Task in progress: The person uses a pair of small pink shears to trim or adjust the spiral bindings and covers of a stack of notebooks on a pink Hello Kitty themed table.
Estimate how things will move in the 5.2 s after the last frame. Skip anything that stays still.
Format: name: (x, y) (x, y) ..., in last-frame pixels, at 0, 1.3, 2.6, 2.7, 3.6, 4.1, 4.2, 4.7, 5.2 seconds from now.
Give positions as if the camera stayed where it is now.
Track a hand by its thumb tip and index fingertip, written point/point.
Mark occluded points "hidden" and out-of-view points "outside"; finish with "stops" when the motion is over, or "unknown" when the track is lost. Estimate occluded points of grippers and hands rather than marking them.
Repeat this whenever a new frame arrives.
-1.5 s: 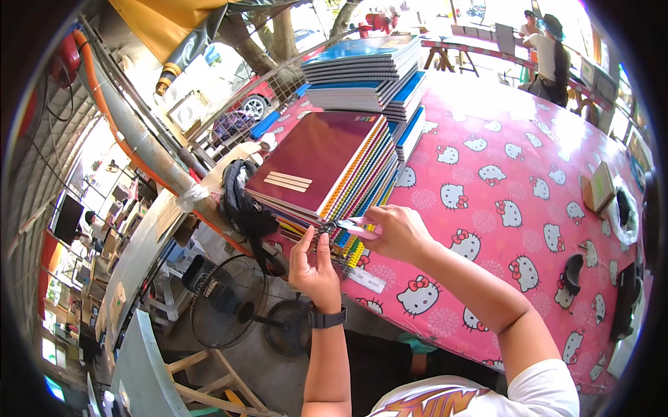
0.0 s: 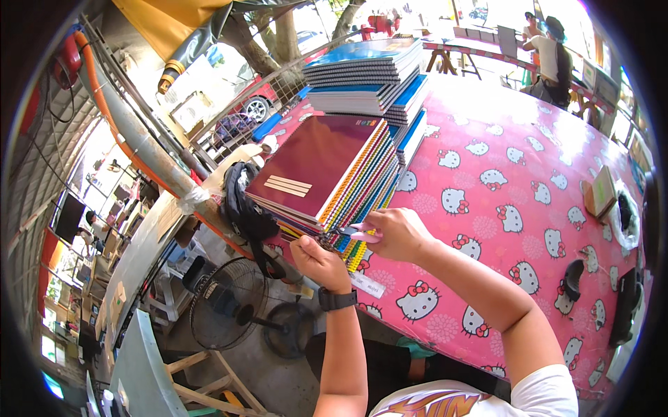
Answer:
small pink shears: (361, 231) (363, 238) (361, 245) (361, 245) (453, 240) (453, 240) (453, 240) (453, 240) (438, 240)
bunch of black spiral coil offcuts: (325, 244) (321, 244) (322, 247) (324, 248) (351, 267) (533, 269) (608, 254) hidden hidden
left hand: (301, 237)/(312, 248) (298, 234)/(311, 248) (297, 235)/(308, 251) (294, 234)/(306, 250) (322, 254)/(331, 268) (487, 297)/(487, 271) (472, 299)/(471, 274) (352, 300)/(343, 288) (344, 291)/(317, 272)
right hand: (361, 243)/(375, 234) (365, 248)/(373, 232) (352, 255)/(366, 248) (354, 257)/(367, 247) (384, 254)/(368, 252) (560, 257)/(550, 256) (622, 251)/(614, 240) (614, 232)/(614, 226) (442, 268)/(446, 225)

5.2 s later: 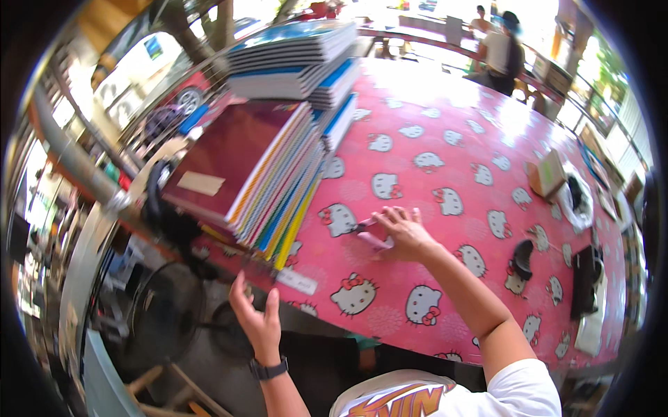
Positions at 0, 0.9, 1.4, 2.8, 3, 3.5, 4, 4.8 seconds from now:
small pink shears: (369, 230) (279, 247) (275, 244) (275, 244) (277, 242) (279, 247) (279, 248) (285, 247)
left hand: (273, 293)/(242, 275) (257, 251)/(248, 250) (258, 253)/(250, 249) (263, 255)/(254, 250) (262, 255)/(252, 249) (252, 254)/(247, 253) (259, 257)/(251, 254) (262, 260)/(256, 257)
right hand: (377, 257)/(378, 212) (303, 250)/(300, 227) (296, 246)/(296, 226) (294, 246)/(292, 227) (289, 243)/(302, 233) (293, 248)/(300, 230) (290, 251)/(294, 232) (293, 252)/(299, 234)

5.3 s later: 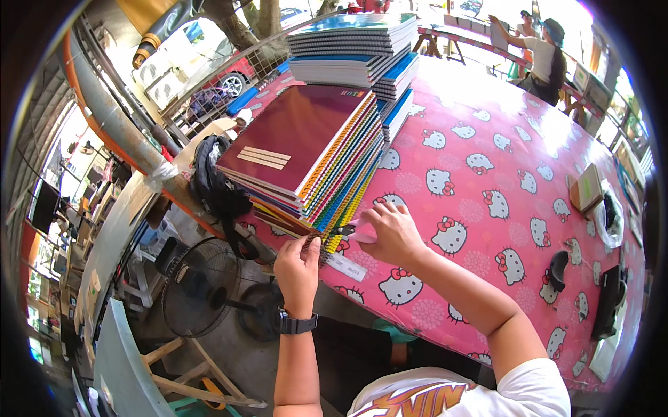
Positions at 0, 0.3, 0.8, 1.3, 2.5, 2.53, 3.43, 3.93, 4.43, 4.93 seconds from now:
small pink shears: (357, 230) (351, 233) (359, 234) (346, 240) (357, 235) (360, 233) (390, 233) (411, 234) stops
bunch of black spiral coil offcuts: (308, 245) (316, 247) (309, 246) (311, 252) (307, 254) (307, 253) (305, 263) (333, 284) hidden hidden
left hand: (318, 241)/(311, 237) (325, 242)/(314, 240) (317, 241)/(311, 241) (321, 243)/(314, 244) (320, 245)/(310, 246) (319, 245)/(310, 246) (312, 258)/(306, 254) (347, 281)/(342, 272) (426, 291)/(425, 269) (537, 391)/(562, 387)
right hand: (360, 241)/(366, 218) (354, 244)/(362, 223) (364, 246)/(369, 227) (352, 250)/(359, 231) (356, 249)/(362, 224) (356, 249)/(363, 224) (385, 248)/(393, 226) (367, 263)/(357, 264) (638, 250)/(639, 241) (560, 233)/(567, 221)

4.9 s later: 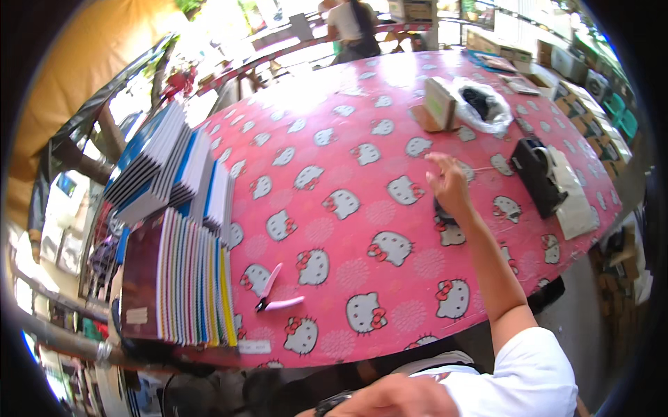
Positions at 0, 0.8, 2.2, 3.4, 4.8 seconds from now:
small pink shears: (272, 296) (272, 289) (245, 322) (251, 314) (286, 272)
bunch of black spiral coil offcuts: hidden hidden (232, 345) (240, 343) (241, 371)
left hand: outside (229, 356)/(220, 355) (235, 339)/(229, 340) (241, 337)/(235, 338) (238, 357)/(234, 358)
right hand: (430, 174)/(430, 158) (296, 297)/(284, 275) (257, 324)/(253, 312) (257, 316)/(261, 308) (242, 336)/(243, 328)

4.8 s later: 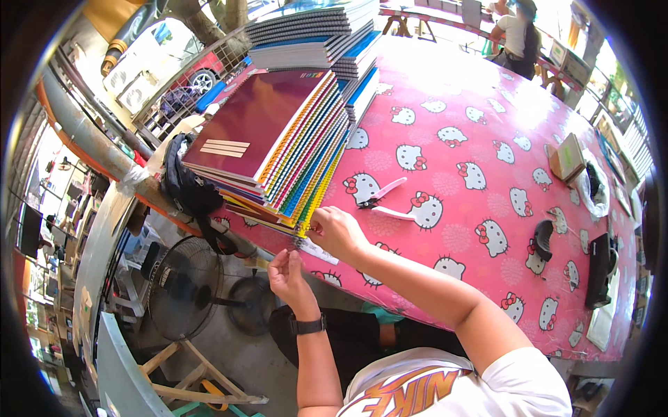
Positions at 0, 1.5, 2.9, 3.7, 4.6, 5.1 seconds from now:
small pink shears: (383, 201) (383, 201) (333, 218) stops
left hand: (293, 253)/(286, 252) (293, 260)/(273, 246) (301, 230)/(295, 226) (306, 232)/(299, 228) stops
right hand: (311, 234)/(317, 227) (408, 222)/(407, 182) (333, 231)/(338, 211) stops

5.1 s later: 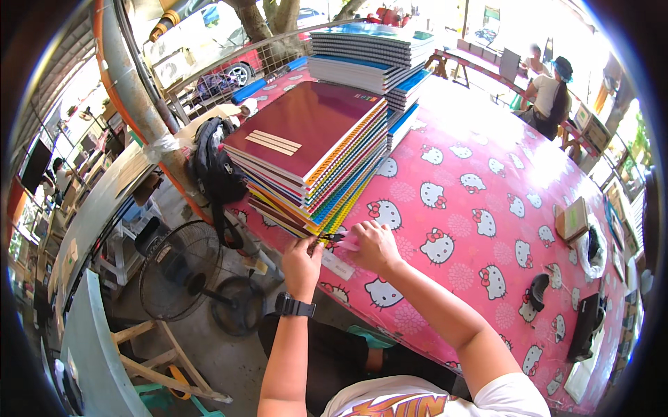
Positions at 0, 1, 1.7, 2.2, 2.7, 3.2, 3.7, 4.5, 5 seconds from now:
left hand: (320, 245)/(314, 238) (314, 246)/(310, 247) (312, 251)/(307, 248) (321, 257)/(312, 251) (315, 252)/(309, 247) (320, 249)/(315, 239) (323, 248)/(321, 235) (317, 255)/(314, 242) (311, 255)/(309, 242)
right hand: (345, 248)/(354, 233) (340, 253)/(354, 236) (351, 257)/(359, 242) (348, 260)/(358, 243) (353, 258)/(364, 246) (345, 250)/(360, 235) (353, 250)/(362, 235) (346, 250)/(355, 237) (349, 256)/(354, 253)

